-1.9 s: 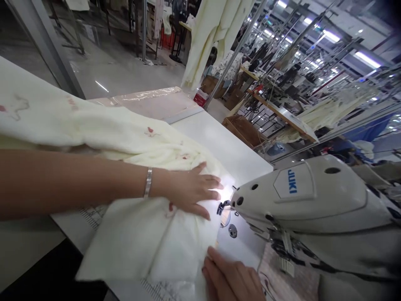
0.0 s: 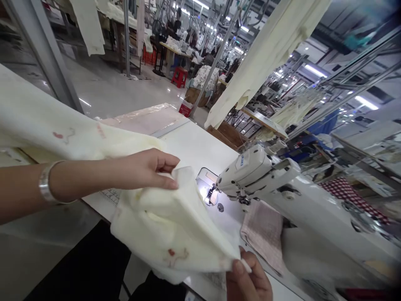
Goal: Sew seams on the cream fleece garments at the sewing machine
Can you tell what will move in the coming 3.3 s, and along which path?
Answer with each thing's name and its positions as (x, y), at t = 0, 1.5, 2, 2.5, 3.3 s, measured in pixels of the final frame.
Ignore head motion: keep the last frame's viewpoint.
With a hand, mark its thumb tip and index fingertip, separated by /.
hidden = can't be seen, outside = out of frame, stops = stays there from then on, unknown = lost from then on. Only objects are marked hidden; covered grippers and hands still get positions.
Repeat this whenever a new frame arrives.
cream fleece garment with red prints: (150, 201) (140, 171) (154, 175) (154, 165) (151, 157)
left hand: (181, 188)/(180, 181) (197, 186)/(201, 188) (207, 226)/(210, 201) (207, 208)/(206, 201) (200, 207)/(205, 198)

